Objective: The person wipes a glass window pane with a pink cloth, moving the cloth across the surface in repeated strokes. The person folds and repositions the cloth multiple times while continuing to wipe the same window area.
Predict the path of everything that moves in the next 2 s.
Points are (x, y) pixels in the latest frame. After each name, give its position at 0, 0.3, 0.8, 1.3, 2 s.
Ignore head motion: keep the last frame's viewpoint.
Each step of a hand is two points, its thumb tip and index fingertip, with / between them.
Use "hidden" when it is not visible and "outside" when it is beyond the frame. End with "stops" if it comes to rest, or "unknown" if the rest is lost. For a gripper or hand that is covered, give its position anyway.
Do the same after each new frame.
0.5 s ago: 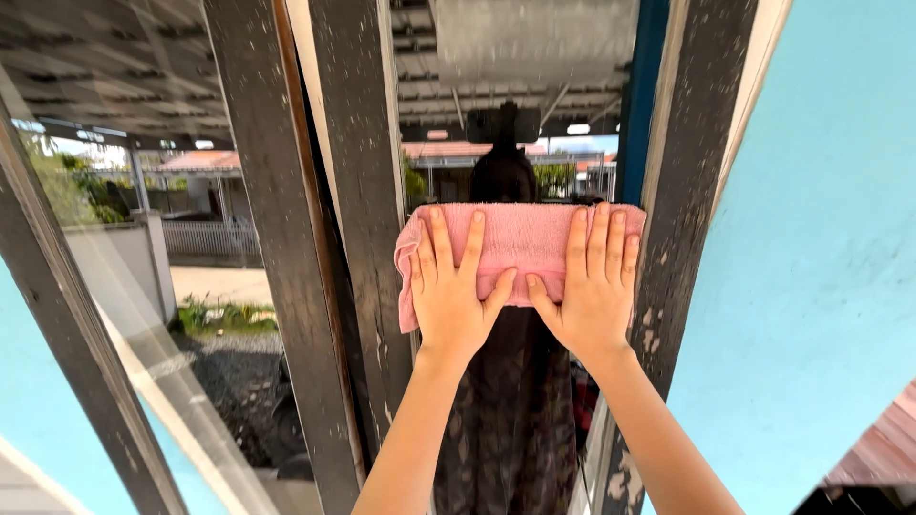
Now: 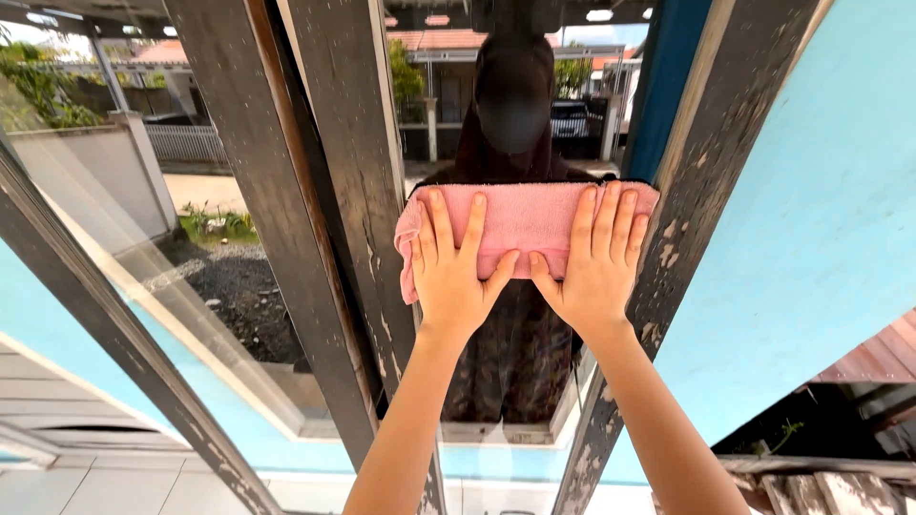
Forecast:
pink cloth: (522, 230) (518, 272) (513, 319) (508, 360) (511, 354)
left hand: (516, 253)/(480, 199) (511, 294)/(478, 246) (504, 339)/(477, 297) (499, 377)/(476, 341) (504, 364)/(479, 325)
right hand: (528, 252)/(587, 190) (523, 292)/(577, 238) (517, 337)/(563, 294) (514, 377)/(553, 339) (522, 361)/(561, 321)

